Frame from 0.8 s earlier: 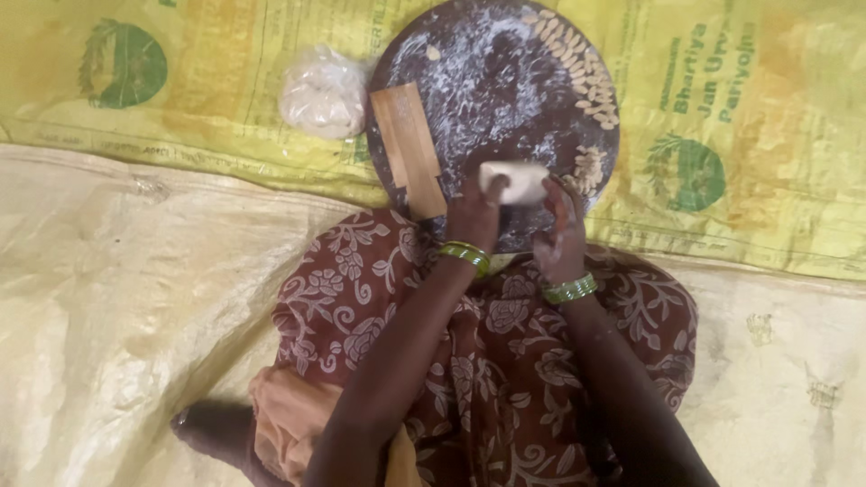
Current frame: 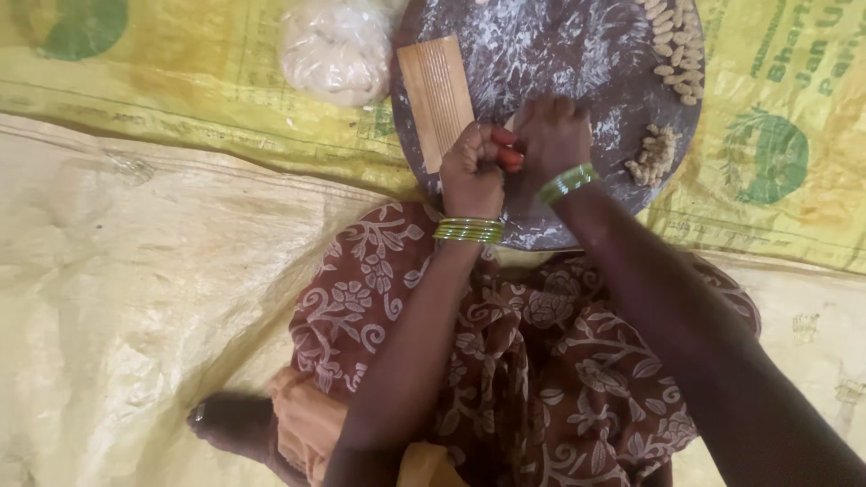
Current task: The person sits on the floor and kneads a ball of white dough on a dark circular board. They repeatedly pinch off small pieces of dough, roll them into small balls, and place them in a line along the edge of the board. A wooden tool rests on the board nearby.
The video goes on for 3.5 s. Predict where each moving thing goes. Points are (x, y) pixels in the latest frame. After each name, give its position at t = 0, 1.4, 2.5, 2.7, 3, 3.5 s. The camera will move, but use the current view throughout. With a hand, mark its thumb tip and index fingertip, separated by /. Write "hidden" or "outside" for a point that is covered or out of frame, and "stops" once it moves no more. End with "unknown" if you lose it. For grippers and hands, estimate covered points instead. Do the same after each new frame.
ball of white dough: hidden (550, 196) (576, 197) (579, 194) (582, 190) (539, 199)
left hand: (493, 168)/(508, 137) (548, 271)/(601, 174) (565, 219)/(549, 171) (552, 204)/(548, 189) (561, 200)/(556, 187) (549, 284)/(561, 247)
right hand: (531, 138)/(540, 117) (593, 229)/(587, 227) (602, 212)/(606, 184) (597, 219)/(604, 177) (593, 207)/(605, 159) (542, 182)/(564, 138)

